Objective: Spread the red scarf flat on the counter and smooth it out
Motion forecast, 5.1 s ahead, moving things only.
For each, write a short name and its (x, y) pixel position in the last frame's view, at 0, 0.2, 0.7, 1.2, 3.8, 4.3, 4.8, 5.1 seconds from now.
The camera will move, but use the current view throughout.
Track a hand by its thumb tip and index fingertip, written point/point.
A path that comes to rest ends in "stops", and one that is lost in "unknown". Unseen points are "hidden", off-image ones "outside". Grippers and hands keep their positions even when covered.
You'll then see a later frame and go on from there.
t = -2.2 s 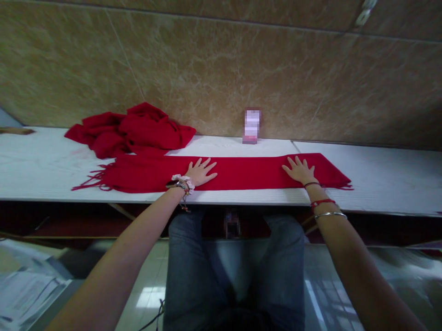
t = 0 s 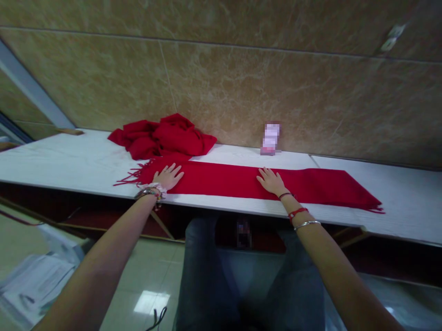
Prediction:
left hand: (183, 173)/(180, 167) (171, 172)/(165, 167) (202, 181)/(203, 173) (186, 181)/(191, 173) (149, 183)/(159, 183) (143, 186)/(154, 186) (138, 190)/(147, 191) (137, 187)/(145, 188)
right hand: (258, 178)/(259, 170) (257, 176)/(258, 169) (224, 184)/(222, 176) (257, 178)/(254, 171) (201, 187)/(197, 186) (202, 188)/(197, 186) (202, 195)/(195, 194) (201, 189)/(192, 185)

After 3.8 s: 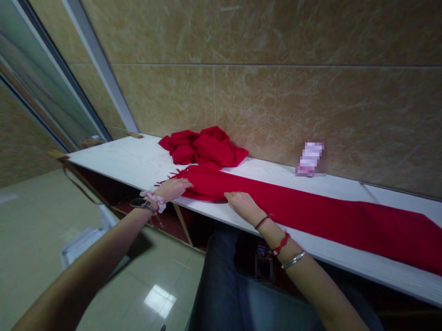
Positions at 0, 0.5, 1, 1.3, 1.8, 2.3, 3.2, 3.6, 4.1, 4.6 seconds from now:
left hand: (184, 187)/(192, 188) (179, 189)/(187, 191) (174, 192)/(181, 194) (174, 189)/(180, 191) (172, 193)/(178, 196) (184, 185)/(192, 187) (229, 187)/(229, 178) (230, 188)/(229, 178) (228, 188)/(226, 177) (250, 195)/(250, 185)
right hand: (230, 200)/(226, 198) (232, 202)/(226, 198) (230, 208)/(223, 206) (230, 202)/(222, 197) (229, 208)/(218, 205) (227, 215)/(217, 212) (233, 211)/(235, 194) (259, 197)/(263, 184) (318, 201)/(319, 194) (264, 207)/(268, 193)

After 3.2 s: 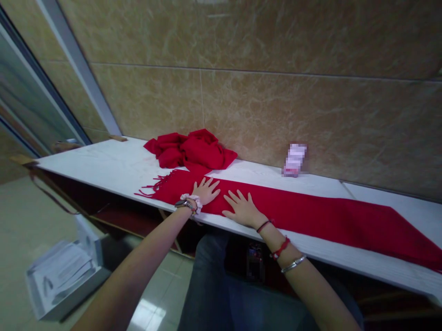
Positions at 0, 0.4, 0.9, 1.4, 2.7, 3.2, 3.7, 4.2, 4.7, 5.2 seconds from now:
left hand: (218, 190)/(218, 181) (219, 192)/(218, 181) (217, 191)/(216, 180) (239, 197)/(239, 187) (237, 185)/(238, 178) (248, 192)/(249, 185) (248, 191)/(250, 185) (246, 192)/(248, 183) (252, 187)/(252, 186) (254, 183)/(254, 183)
right hand: (222, 214)/(224, 197) (248, 199)/(251, 186) (303, 200)/(305, 193) (253, 208)/(256, 195) (290, 207)/(293, 195) (298, 216)/(297, 203) (303, 213)/(304, 200) (262, 224)/(256, 212) (266, 218)/(260, 214) (268, 218)/(266, 219)

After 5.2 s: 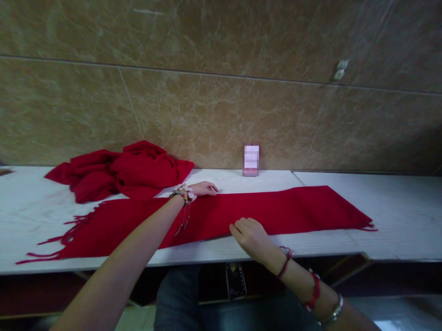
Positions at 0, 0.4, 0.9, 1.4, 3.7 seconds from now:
red fringed scarf: (224, 214) (227, 214) (231, 207) (267, 187) (295, 207)
left hand: (217, 195)/(218, 194) (221, 195)/(223, 192) (225, 186)/(224, 184) (261, 161)/(263, 158) unknown
right hand: (234, 233)/(232, 234) (236, 236)/(235, 238) (241, 225)/(237, 224) (290, 202)/(283, 197) (363, 217)/(344, 208)

